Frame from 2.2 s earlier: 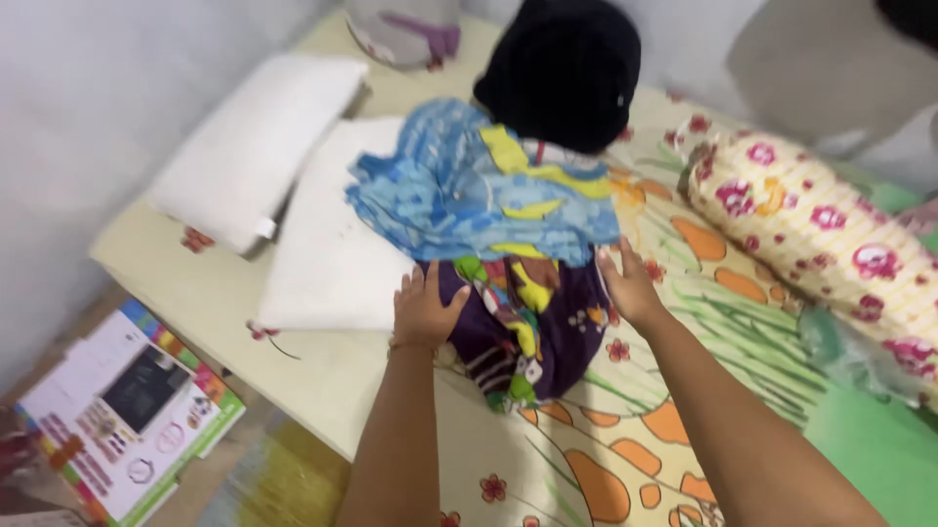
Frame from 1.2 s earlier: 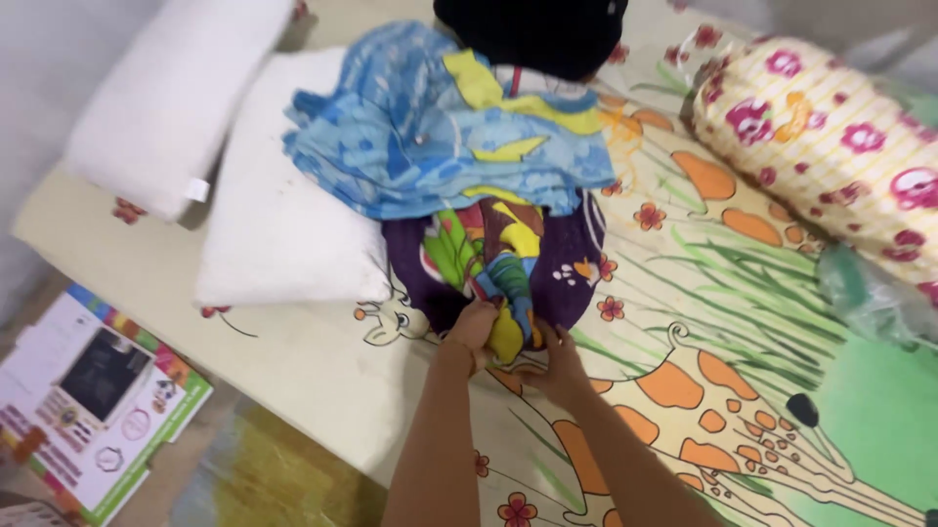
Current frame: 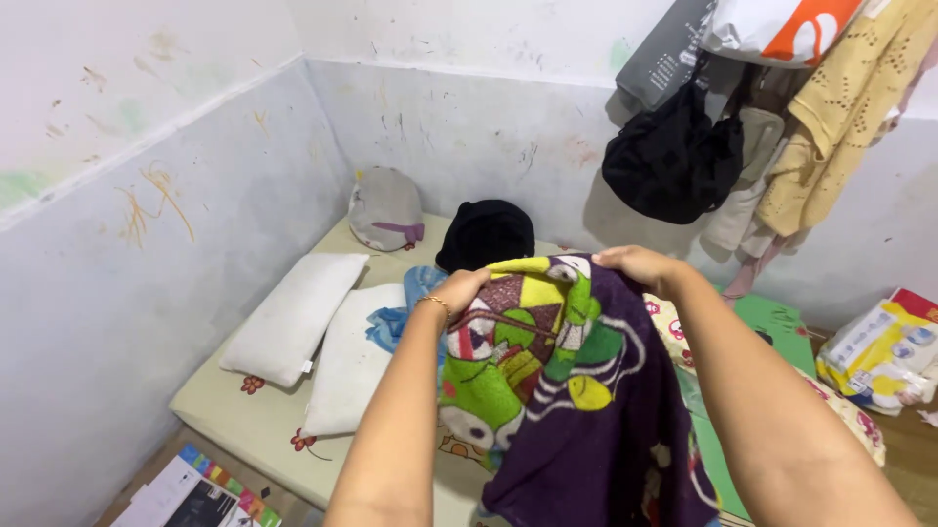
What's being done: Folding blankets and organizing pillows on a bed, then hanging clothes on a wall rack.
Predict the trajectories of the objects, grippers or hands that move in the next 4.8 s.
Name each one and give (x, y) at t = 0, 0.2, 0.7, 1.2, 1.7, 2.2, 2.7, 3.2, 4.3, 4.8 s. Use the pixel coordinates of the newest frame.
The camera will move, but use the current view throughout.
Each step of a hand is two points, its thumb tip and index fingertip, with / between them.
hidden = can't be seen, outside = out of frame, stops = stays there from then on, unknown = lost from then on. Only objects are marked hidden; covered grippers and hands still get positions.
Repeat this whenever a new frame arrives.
purple and blue frog-print blanket: (564, 388) (565, 394) (513, 372) (511, 404) (527, 405) (510, 347) (465, 317) (511, 338) (508, 328) (508, 358)
left hand: (488, 277)/(490, 295) (509, 263)/(520, 273) (474, 247)/(484, 249) (515, 311)/(525, 291) (522, 303)/(513, 307) (423, 215)/(407, 230) (275, 167)/(277, 192) (359, 261)/(341, 275) (394, 298)/(387, 293) (488, 271)/(486, 268)
right hand: (596, 261)/(588, 268) (605, 278)/(601, 282) (499, 371)/(506, 314) (539, 272)/(523, 275) (516, 288)/(514, 282) (592, 314)/(594, 290) (603, 327)/(605, 310) (678, 276)/(681, 278) (552, 230)/(552, 208) (497, 302)/(493, 281)

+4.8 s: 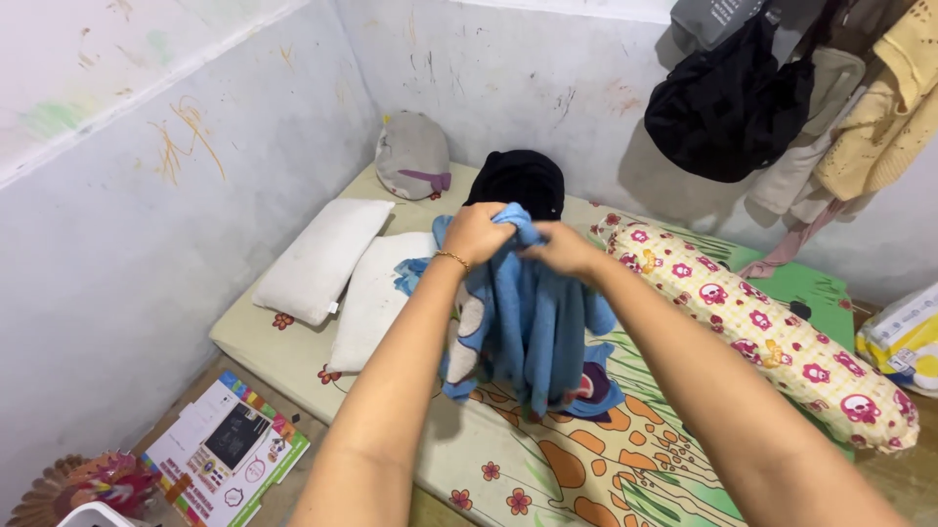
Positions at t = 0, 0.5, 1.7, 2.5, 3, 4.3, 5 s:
purple and blue frog-print blanket: (528, 315) (544, 284) (522, 296) (522, 327) (534, 315) (508, 283) (503, 276)
left hand: (513, 221)/(511, 218) (475, 220)/(472, 225) (477, 204)/(467, 206) (543, 235)/(526, 200) (556, 206)/(567, 174) (314, 184)/(313, 164) (275, 171)/(270, 168)
right hand: (519, 255)/(516, 233) (602, 206)/(615, 180) (570, 257)/(574, 257) (532, 241)/(523, 219) (536, 281)/(523, 263) (762, 198)/(762, 197) (774, 138)/(785, 120)

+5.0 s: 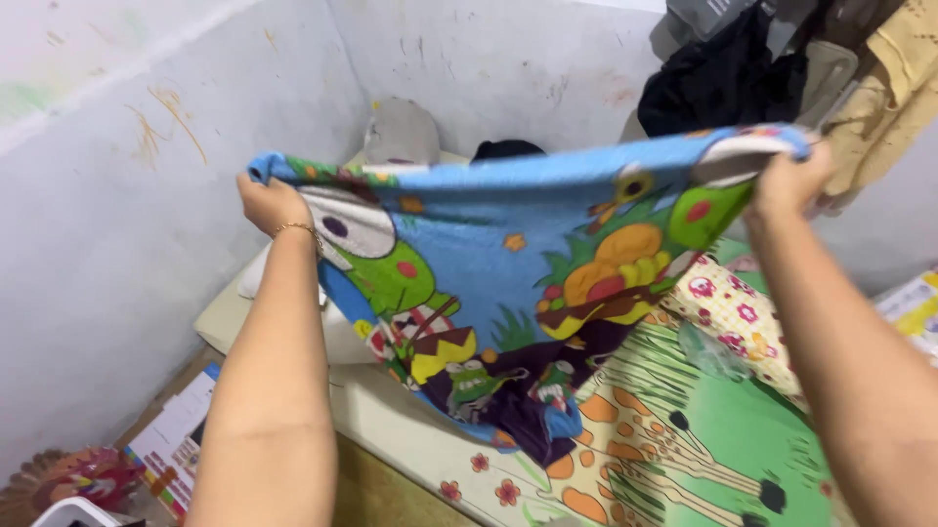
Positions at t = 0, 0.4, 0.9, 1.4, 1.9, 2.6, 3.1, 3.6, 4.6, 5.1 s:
purple and blue frog-print blanket: (506, 285) (521, 286) (523, 345) (538, 340) (495, 316) (556, 302) (546, 285) (513, 283) (527, 316) (516, 308)
left hand: (268, 176)/(263, 173) (290, 188)/(288, 195) (513, 239)/(490, 196) (536, 168)/(524, 175) (356, 42)/(364, 52) (547, 197)/(527, 154) (565, 159)/(557, 137) (414, 156)/(392, 145) (461, 192)/(454, 187) (438, 213)/(419, 196)
right hand: (781, 144)/(793, 126) (759, 148)/(754, 161) (564, 228)/(551, 226) (539, 263)/(543, 238) (574, 329)/(571, 333) (589, 208)/(578, 209) (582, 269)/(580, 259) (601, 265)/(603, 273) (606, 308)/(605, 297) (606, 234)/(602, 222)

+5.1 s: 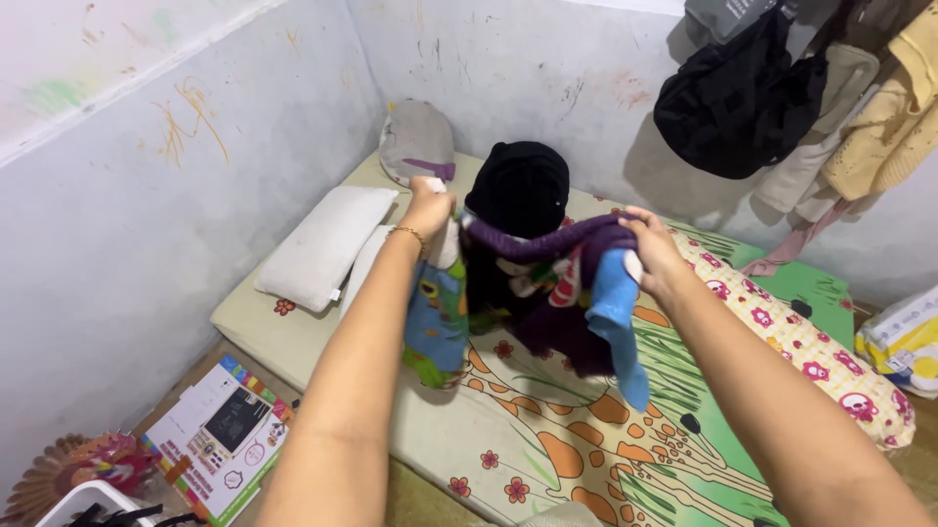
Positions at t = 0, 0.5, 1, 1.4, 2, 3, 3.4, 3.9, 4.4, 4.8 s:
purple and blue frog-print blanket: (528, 293) (562, 330) (543, 338) (506, 271) (482, 229) (463, 297) (492, 254) (509, 296) (497, 271) (497, 256)
left hand: (452, 198)/(434, 182) (556, 206)/(519, 150) (551, 220)/(563, 204) (491, 99)/(501, 90) (415, 80)/(431, 56) (314, 188)/(321, 177) (315, 187)/(302, 170) (382, 182)/(375, 156) (499, 191)/(490, 145) (456, 167)/(449, 129)
right hand: (619, 221)/(616, 209) (571, 155)/(556, 162) (599, 222)/(582, 232) (566, 341)/(540, 292) (596, 296)/(588, 247) (629, 284)/(622, 289) (676, 199)/(672, 192) (601, 164)/(599, 164) (525, 139)/(508, 147) (569, 201)/(570, 182)

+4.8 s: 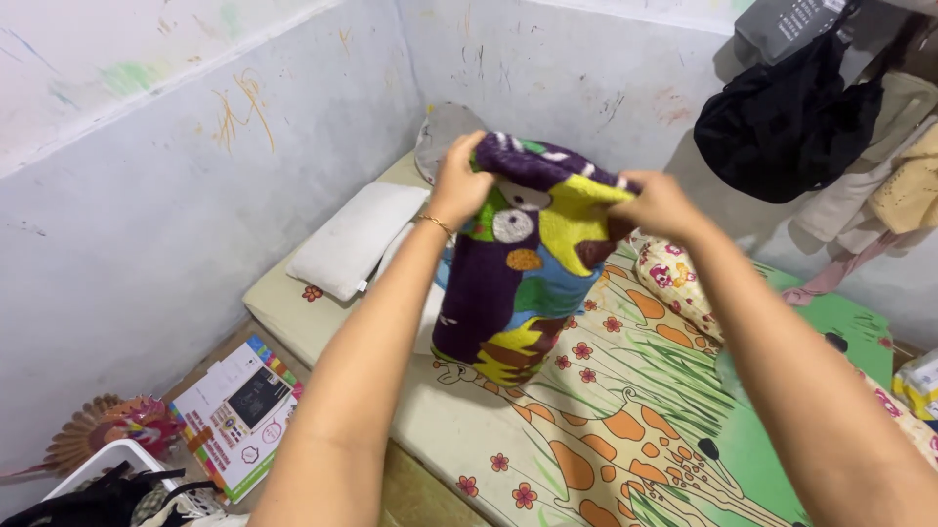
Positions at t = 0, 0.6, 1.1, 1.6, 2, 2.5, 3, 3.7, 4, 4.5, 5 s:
purple and blue frog-print blanket: (525, 263) (553, 247) (539, 345) (507, 307) (464, 313) (360, 304) (318, 247) (304, 214) (285, 211) (277, 209) (328, 158)
left hand: (493, 171)/(490, 132) (487, 99)/(480, 66) (421, 246)/(485, 263) (463, 237)/(469, 246) (387, 247)/(395, 251) (269, 246)/(273, 253) (260, 203)/(263, 209) (263, 167)/(272, 179) (257, 171)/(262, 183) (264, 170)/(270, 177) (302, 132)/(305, 135)
right hand: (604, 214)/(605, 196) (570, 276)/(549, 278) (599, 236)/(555, 241) (618, 223)/(571, 238) (526, 248)/(511, 246) (406, 237)/(402, 224) (370, 206)/(375, 196) (361, 185)/(370, 184) (341, 174)/(341, 190) (333, 181)/(339, 189) (369, 137)/(373, 138)

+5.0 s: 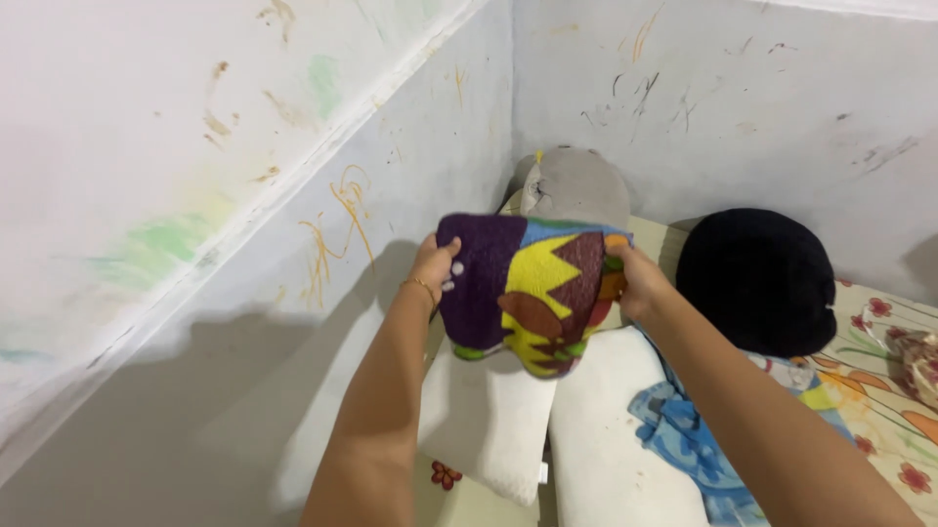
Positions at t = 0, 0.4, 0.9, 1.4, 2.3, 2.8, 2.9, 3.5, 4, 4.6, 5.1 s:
purple and blue frog-print blanket: (528, 290) (528, 280) (513, 355) (529, 366) stops
light blue and yellow blanket: (718, 439) (718, 439) (718, 439) (718, 439) (726, 414) (757, 442) (757, 451) (828, 392) (899, 311) (862, 363) (875, 475)
left hand: (461, 239)/(460, 239) (455, 298)/(442, 279) (438, 406)/(423, 387) (578, 391)/(586, 378) (665, 462)/(678, 443) (810, 415)/(784, 393) (849, 392)/(823, 376) outside/(907, 325) (921, 119)/outside outside (756, 346)/(711, 442)
right hand: (611, 248)/(604, 243) (576, 334)/(573, 322) (534, 446)/(532, 427) (647, 469)/(647, 449) (694, 468)/(687, 463) (859, 391)/(836, 381) (849, 406)/(837, 386) outside outside outside outside

